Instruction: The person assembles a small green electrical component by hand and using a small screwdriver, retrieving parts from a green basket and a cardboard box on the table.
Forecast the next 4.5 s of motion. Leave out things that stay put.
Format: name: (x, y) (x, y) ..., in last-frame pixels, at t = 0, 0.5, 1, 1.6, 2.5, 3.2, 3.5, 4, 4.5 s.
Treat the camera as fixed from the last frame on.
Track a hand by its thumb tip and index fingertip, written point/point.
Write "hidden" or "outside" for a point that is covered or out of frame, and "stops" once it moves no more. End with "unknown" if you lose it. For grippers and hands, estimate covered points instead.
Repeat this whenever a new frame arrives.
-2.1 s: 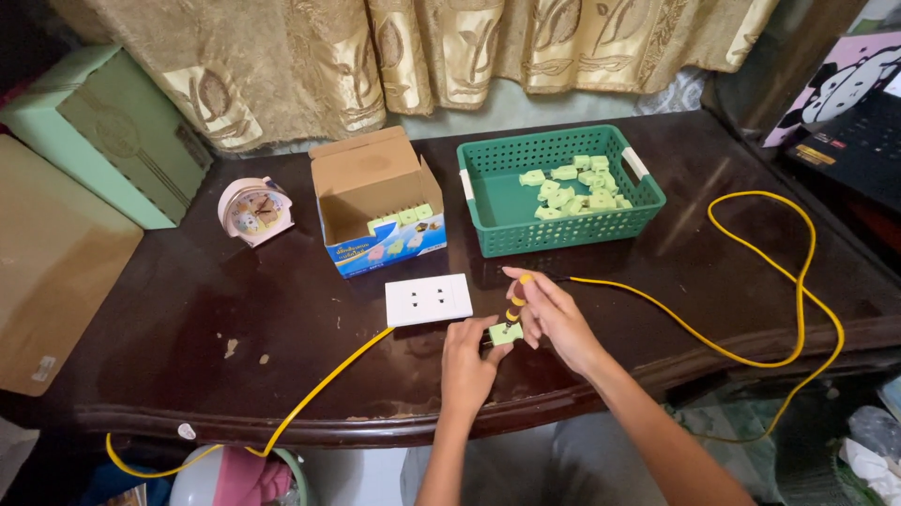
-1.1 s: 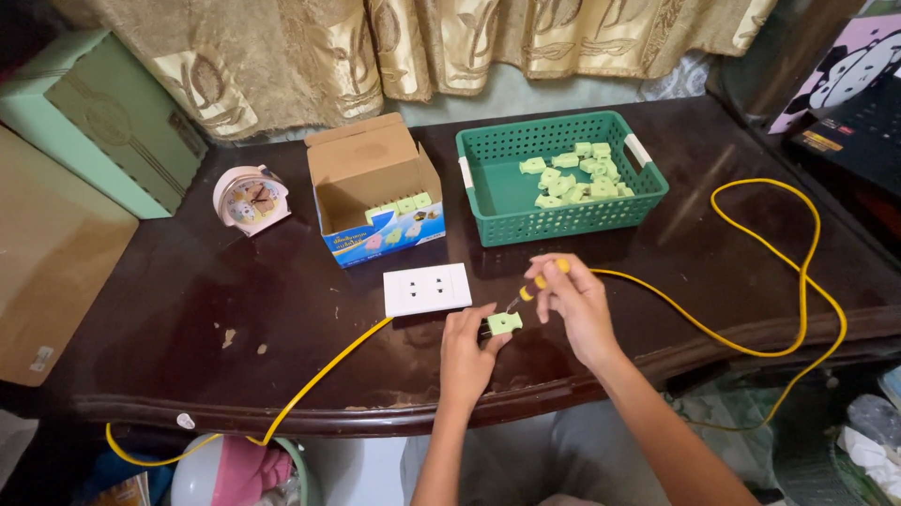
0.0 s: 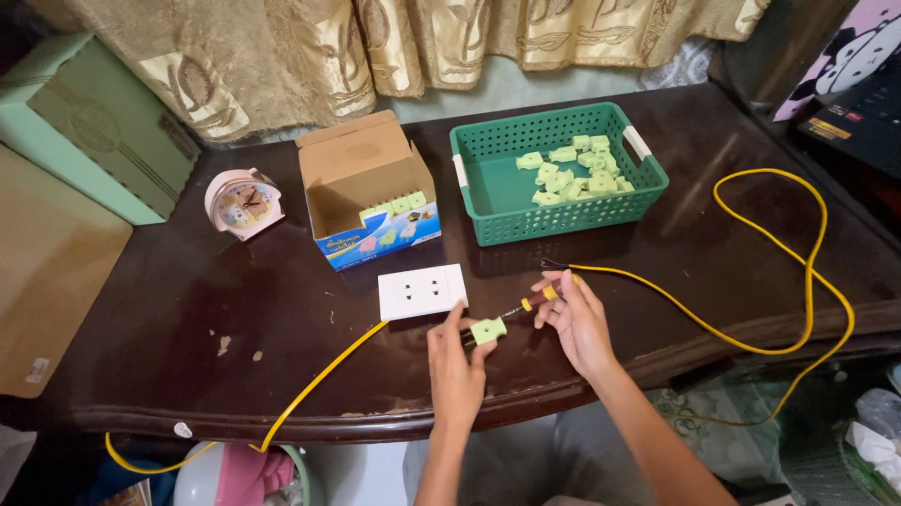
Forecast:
light green plug base half: (489, 333) (468, 323) (485, 327) (494, 339) (499, 335) (493, 335) (492, 325) stops
light green plug cover half: (487, 329) (465, 320) (484, 324) (493, 336) (498, 332) (491, 332) (492, 322) (504, 359) (495, 350)
left hand: (489, 343)/(463, 303) (469, 334)/(443, 307) (482, 338)/(474, 312) (493, 349)/(481, 319) (516, 341)/(499, 310) (499, 347)/(488, 323) (498, 333)/(489, 311) (504, 352)/(495, 351) (478, 324)/(471, 316)
right hand: (567, 275)/(544, 276) (558, 278)/(535, 283) (555, 280)/(535, 285) (566, 276)/(543, 281) (555, 282)/(537, 286) (537, 295)/(551, 286) stops

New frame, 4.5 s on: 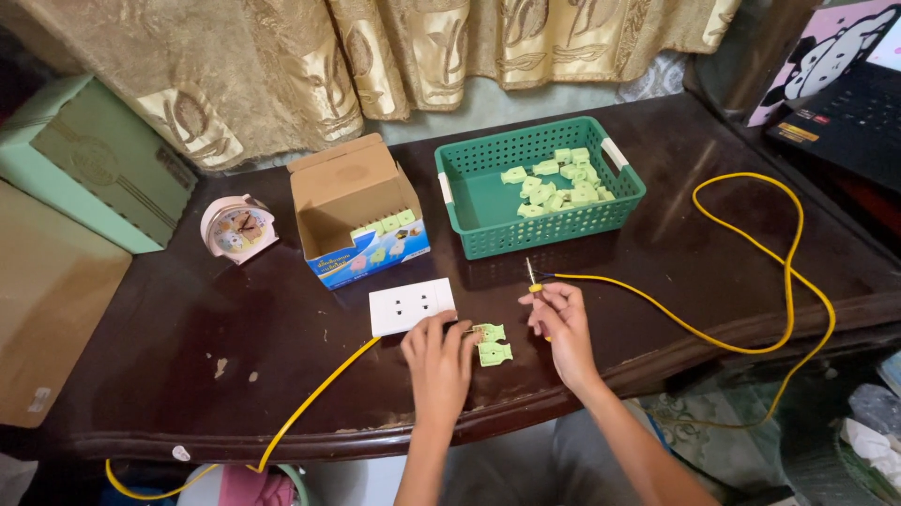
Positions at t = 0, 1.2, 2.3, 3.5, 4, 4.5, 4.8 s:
small screwdriver with yellow and maroon handle: (536, 295) (505, 329) stops
left hand: (476, 335)/(468, 327) (459, 324)/(462, 325) (467, 330)/(470, 324) stops
right hand: (537, 302)/(547, 295) (504, 332)/(499, 327) (496, 337)/(496, 324) (492, 330)/(498, 314) (491, 330)/(494, 312) (493, 329)/(500, 315) (496, 329)/(503, 318)

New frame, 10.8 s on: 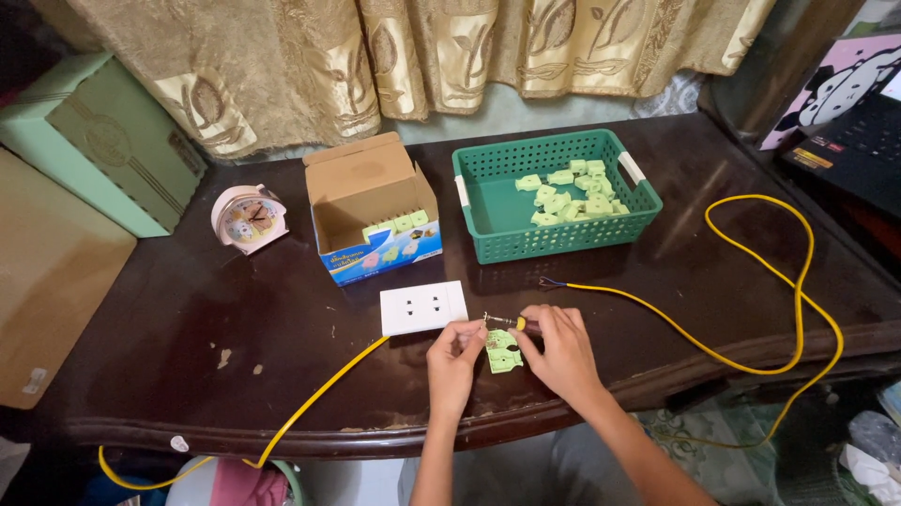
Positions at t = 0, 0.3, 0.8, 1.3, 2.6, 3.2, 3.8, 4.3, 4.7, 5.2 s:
metal plug prong with screw: (490, 346) (490, 346) (490, 346) (490, 346) (485, 335) (486, 315) stops
left hand: (485, 334)/(483, 324) (486, 334)/(485, 325) (483, 331)/(485, 329) (471, 333)/(473, 326) (479, 336)/(480, 343) (479, 324)/(479, 317) (488, 331)/(487, 320) (488, 333)/(488, 324) stops

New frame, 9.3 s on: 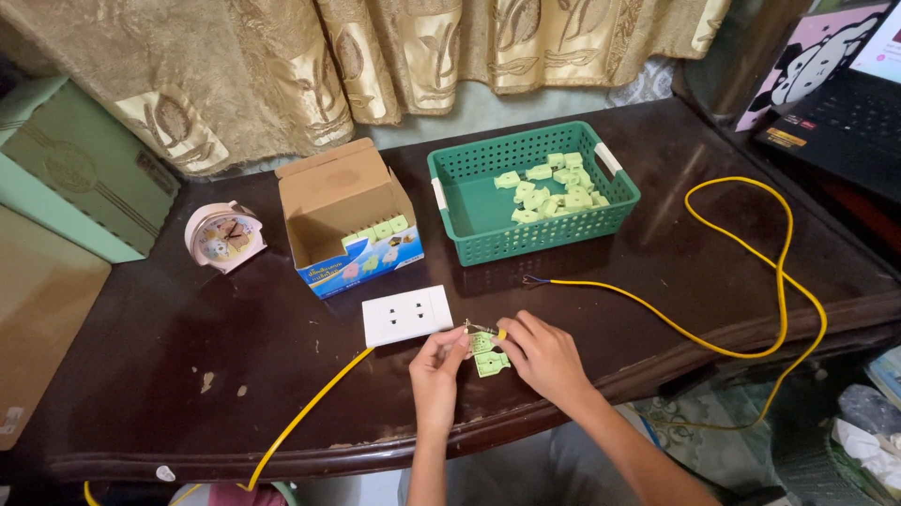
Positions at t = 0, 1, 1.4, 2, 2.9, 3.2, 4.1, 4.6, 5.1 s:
small screwdriver with yellow and maroon handle: (505, 335) (508, 332) (509, 328) (510, 329) (509, 327) (510, 333) (510, 329) (510, 331) (536, 314)
right hand: (497, 338)/(502, 329) (500, 332)/(505, 326) (502, 335)/(503, 316) (501, 331)/(506, 321) (502, 334)/(503, 319) (501, 335)/(507, 332) (503, 335)/(504, 325) (502, 338)/(504, 324) (529, 317)/(534, 306)

